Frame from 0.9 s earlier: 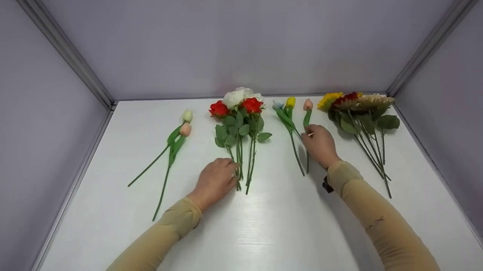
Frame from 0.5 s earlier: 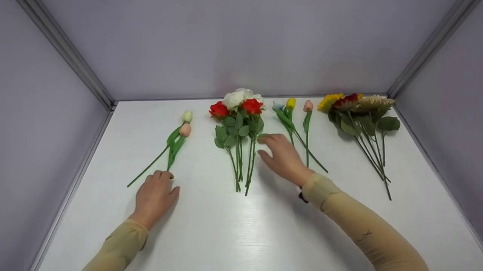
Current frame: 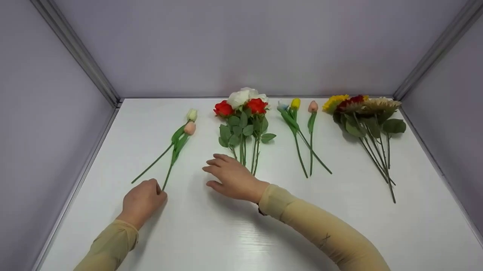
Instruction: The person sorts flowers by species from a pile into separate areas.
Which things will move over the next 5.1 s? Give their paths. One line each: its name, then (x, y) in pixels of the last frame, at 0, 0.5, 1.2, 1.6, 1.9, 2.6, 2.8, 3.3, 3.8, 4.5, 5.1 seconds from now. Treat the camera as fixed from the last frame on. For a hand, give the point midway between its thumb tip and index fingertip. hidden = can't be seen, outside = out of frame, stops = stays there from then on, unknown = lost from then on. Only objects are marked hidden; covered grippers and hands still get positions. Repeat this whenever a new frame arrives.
pink tulip: (173, 161) (174, 161) (184, 155) (215, 136) (255, 140) (276, 139) (277, 138) (303, 129) (310, 135) (303, 139) (305, 138)
left hand: (161, 194) (160, 194) (179, 186) (215, 171) (249, 172) (271, 184) (272, 184) (284, 185) (294, 184) (291, 186) (250, 159)
right hand: (208, 174) (214, 177) (227, 171) (243, 152) (254, 149) (272, 150) (273, 149) (299, 137) (308, 140) (306, 142) (297, 134)

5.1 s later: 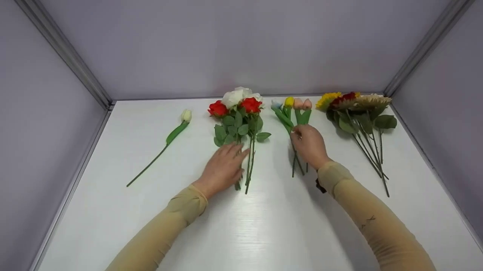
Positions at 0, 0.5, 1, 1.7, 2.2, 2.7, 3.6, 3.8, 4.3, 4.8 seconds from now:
white tulip: (165, 148) (165, 148) (166, 147) (169, 148) (176, 146) (217, 125) (284, 138) (284, 138) (283, 137) (298, 131)
left hand: (246, 158) (166, 154) (145, 168) (153, 171) (169, 167) (216, 155) (277, 183) (277, 183) (279, 181) (285, 185)
right hand: (291, 132) (240, 151) (208, 169) (215, 169) (224, 163) (245, 140) (280, 143) (281, 143) (281, 142) (299, 130)

